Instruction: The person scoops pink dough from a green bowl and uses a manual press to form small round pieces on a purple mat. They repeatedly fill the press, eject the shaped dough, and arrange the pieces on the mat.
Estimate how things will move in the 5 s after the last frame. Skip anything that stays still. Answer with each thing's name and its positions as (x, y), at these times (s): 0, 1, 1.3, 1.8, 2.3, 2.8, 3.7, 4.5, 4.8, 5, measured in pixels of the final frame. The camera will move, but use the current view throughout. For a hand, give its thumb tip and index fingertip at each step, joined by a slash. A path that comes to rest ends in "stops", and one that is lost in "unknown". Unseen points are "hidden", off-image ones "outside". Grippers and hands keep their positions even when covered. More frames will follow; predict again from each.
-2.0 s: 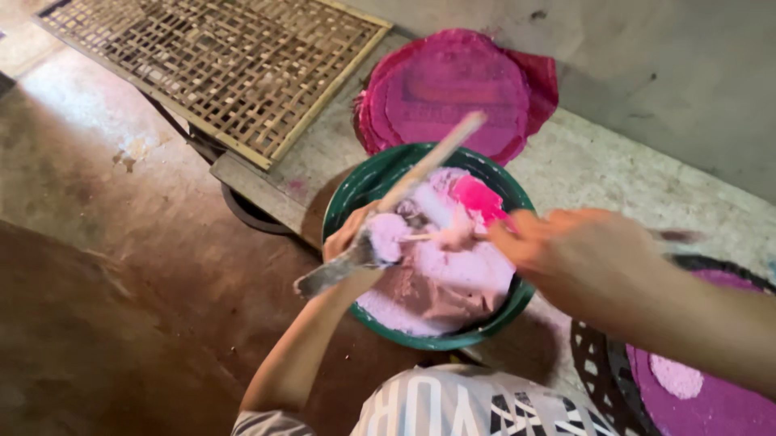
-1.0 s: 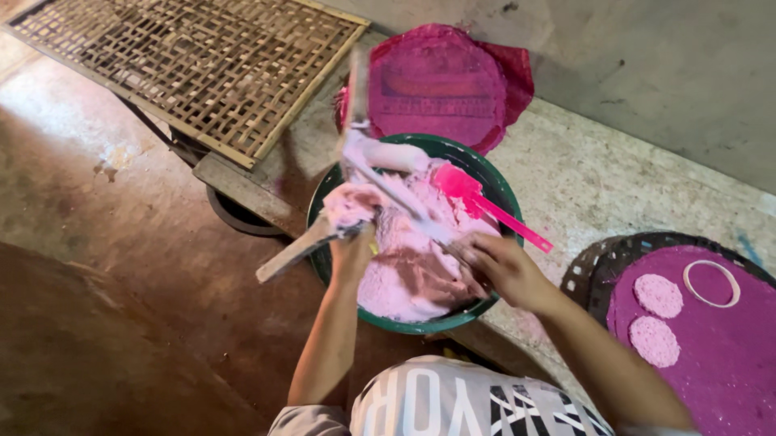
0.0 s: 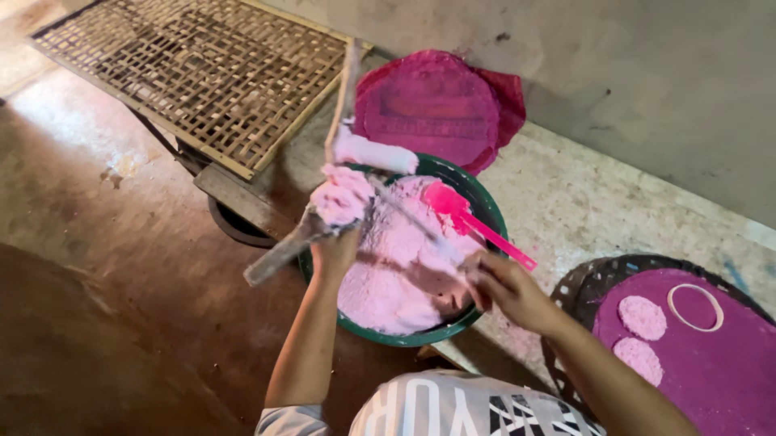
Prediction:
wooden press body with brass cylinder: (321, 220) (357, 239) (381, 258) (372, 268) (357, 267) (355, 267) (324, 250) (279, 202) (364, 240) (439, 294)
wooden press plunger: (343, 139) (372, 166) (420, 201) (419, 210) (416, 200) (404, 202) (341, 157) (270, 126) (386, 162) (524, 238)
long wooden stick: (449, 251) (468, 256) (471, 242) (473, 255) (497, 239) (495, 249) (452, 239) (438, 243) (407, 246) (407, 246)
left hand: (359, 210)/(356, 202) (377, 238)/(362, 198) (407, 249)/(399, 221) (396, 280)/(387, 235) (393, 264)/(387, 228) (386, 267)/(378, 224) (363, 232)/(350, 209) (310, 206)/(304, 194) (379, 268)/(395, 231) (444, 325)/(457, 283)
right hand: (469, 274)/(460, 272) (488, 271)/(466, 247) (454, 265)/(450, 248) (440, 277)/(435, 265) (469, 262)/(462, 254) (463, 268)/(460, 259) (466, 254)/(451, 230) (445, 254)/(436, 233) (454, 216)/(454, 163) (550, 243)/(527, 166)

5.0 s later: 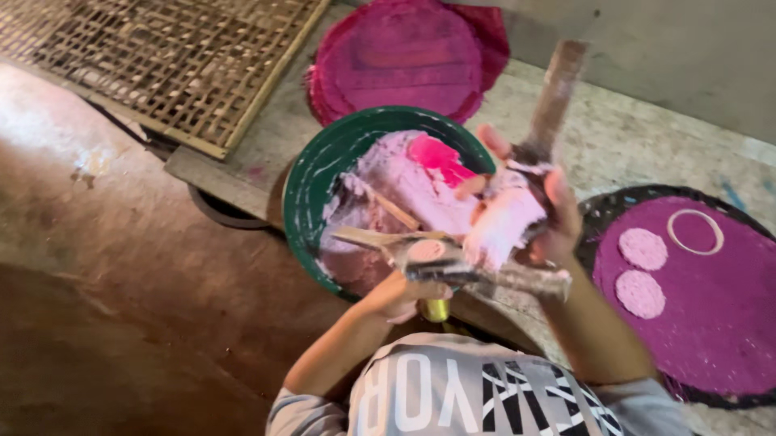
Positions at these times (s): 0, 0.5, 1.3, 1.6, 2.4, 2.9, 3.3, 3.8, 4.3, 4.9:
wooden press body with brass cylinder: (434, 262) (535, 344) outside outside outside (675, 312) (698, 288) (662, 268) (669, 270) (658, 265)
wooden press plunger: (521, 194) (637, 387) outside outside outside (754, 336) (774, 287) (703, 257) (707, 261) (698, 258)
white plastic ring: (695, 231) (695, 231) (695, 231) (695, 231) (640, 271) (633, 276) (627, 281) stops
black basket tray with purple mat: (691, 294) (691, 294) (656, 293) (671, 295) (669, 281) stops
left hand: (442, 293)/(452, 248) (549, 386)/(579, 354) (608, 205)/(620, 201) (586, 272)/(584, 257) (632, 298)/(646, 229) (659, 185)/(710, 208) (667, 198)/(695, 187) (612, 174)/(628, 174) (619, 184)/(634, 183) (621, 177)/(637, 179)
right hand: (551, 198)/(520, 112) (640, 389)/(654, 386) outside outside outside outside/(697, 377) outside/(731, 352) (747, 281)/(708, 309) (747, 284)/(730, 335) (729, 283)/(706, 331)

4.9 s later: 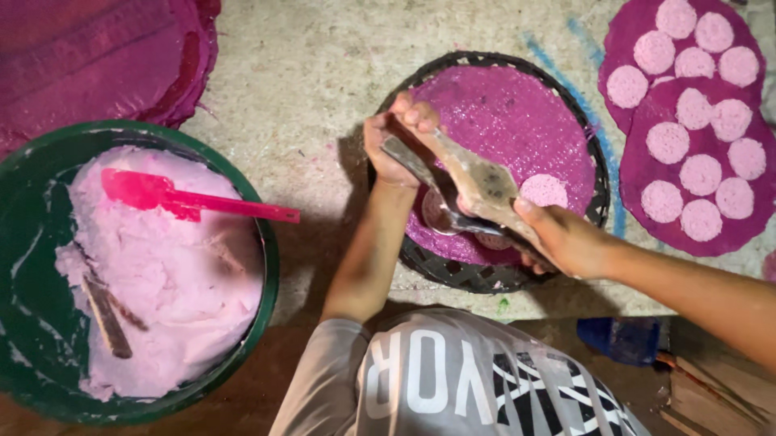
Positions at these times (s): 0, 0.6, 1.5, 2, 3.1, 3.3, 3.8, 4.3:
wooden press body with brass cylinder: (455, 208) (451, 187) (629, 232) (626, 232) (627, 229) (626, 230) (606, 227) (485, 229)
wooden press plunger: (487, 184) (492, 178) (675, 263) (669, 264) (672, 257) (670, 257) (652, 250) (516, 203)
white plastic ring: (444, 211) (444, 211) (463, 210) (466, 211) (446, 152) (446, 152) (447, 189) (446, 199)
black basket tray with purple mat: (490, 171) (490, 171) (490, 171) (490, 171) (502, 175) (501, 177) (503, 185) (503, 185)
left hand: (382, 115)/(398, 113) (387, 84)/(411, 92) (461, 240)/(472, 175) (473, 241)/(491, 218) (435, 171)/(405, 104) (396, 154)/(371, 123) (443, 219)/(449, 213) (375, 119)/(440, 132)
right hand: (521, 198)/(518, 246) (520, 199)/(505, 212) (676, 313)/(604, 259) (675, 309)/(605, 257) (670, 306)/(601, 259) (670, 305)/(605, 256) (657, 294)/(586, 255) (544, 212)/(527, 252)

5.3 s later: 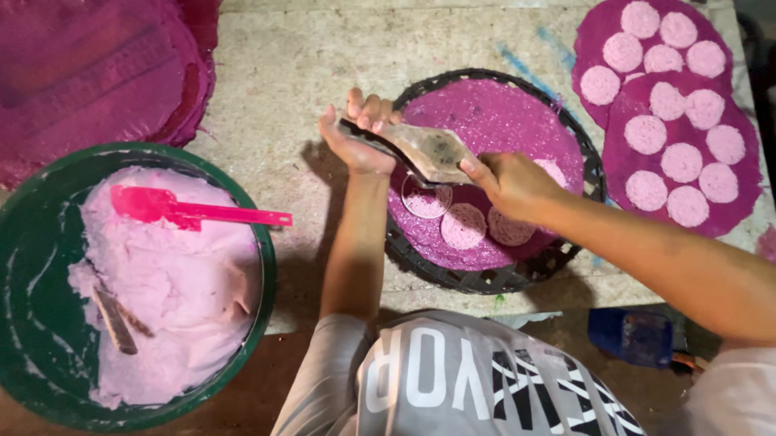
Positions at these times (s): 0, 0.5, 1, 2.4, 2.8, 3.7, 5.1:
wooden press body with brass cylinder: (418, 173) (434, 169) (424, 168) (501, 352) (474, 397) outside outside
wooden press plunger: (436, 151) (450, 148) (446, 155) (616, 406) outside outside outside
long wooden stick: (114, 322) (114, 322) (114, 322) (114, 322) (114, 322) (114, 322) (154, 330)
left hand: (327, 107)/(353, 115) (344, 111)/(369, 119) (322, 110)/(362, 114) (569, 385)/(591, 346) (467, 402)/(476, 383) outside outside
right hand: (464, 161)/(475, 177) (480, 157)/(494, 183) (474, 163)/(478, 183) (649, 431)/(671, 362) outside (94, 380)/(55, 343) (147, 384)/(76, 375)

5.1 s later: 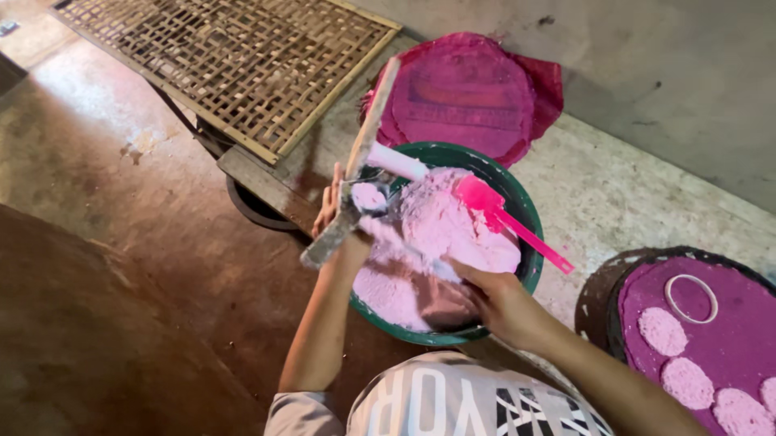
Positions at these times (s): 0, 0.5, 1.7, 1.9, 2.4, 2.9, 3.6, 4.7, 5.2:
wooden press body with brass cylinder: (354, 208) (366, 213) (274, 213) (379, 251) (546, 332) (706, 426) outside (753, 357) (709, 319)
wooden press plunger: (364, 148) (384, 148) (282, 144) (424, 181) (735, 381) outside outside outside (738, 309)
long wooden stick: (436, 266) (451, 259) (467, 248) (448, 247) stops
black basket tray with purple mat: (709, 351) (709, 351) (709, 351) (709, 351) (709, 351) (709, 351) (715, 359) (739, 371) (739, 371)
left hand: (375, 210)/(339, 165) (382, 210)/(361, 175) (308, 219)/(303, 210) (404, 278)/(411, 266) (560, 363)/(573, 340) outside (635, 283)/(636, 269) (712, 233)/(773, 249) (652, 220)/(670, 229)
right hand: (474, 292)/(449, 254) (477, 280)/(454, 248) (475, 267)/(458, 223) (468, 261)/(479, 192) (713, 390)/(751, 330) outside outside outside/(762, 403) (775, 333)/(754, 387)

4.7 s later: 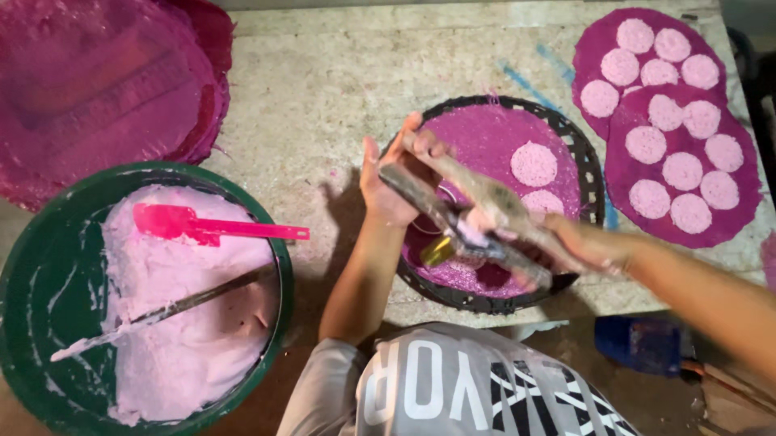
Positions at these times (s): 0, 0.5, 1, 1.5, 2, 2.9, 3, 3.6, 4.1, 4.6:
wooden press body with brass cylinder: (461, 233) (424, 210) (433, 190) (444, 200) (435, 188) (673, 247) (677, 250) (536, 210) (513, 197) (510, 194)
wooden press plunger: (500, 206) (439, 184) (451, 169) (463, 173) (454, 171) (713, 269) (717, 272) (560, 189) (529, 175) (523, 173)
white plastic ring: (433, 210) (433, 210) (433, 210) (433, 210) (433, 210) (504, 192) (511, 196) (514, 202) stops
left hand: (360, 141)/(414, 124) (325, 142)/(345, 141) (346, 119)/(363, 121) (358, 131)/(376, 129) (345, 114)/(375, 110) (484, 219)/(506, 149) (492, 223)/(518, 153) (472, 113)/(490, 122) (444, 126)/(452, 137) (445, 113)/(449, 127)
right hand: (525, 212)/(499, 245) (472, 189)/(490, 233) (479, 179)/(490, 206) (490, 181)/(502, 219) (487, 179)/(489, 206) (728, 313)/(647, 274) (728, 318)/(639, 286) (590, 198)/(579, 243) (565, 180)/(591, 226) (557, 181)/(574, 220)

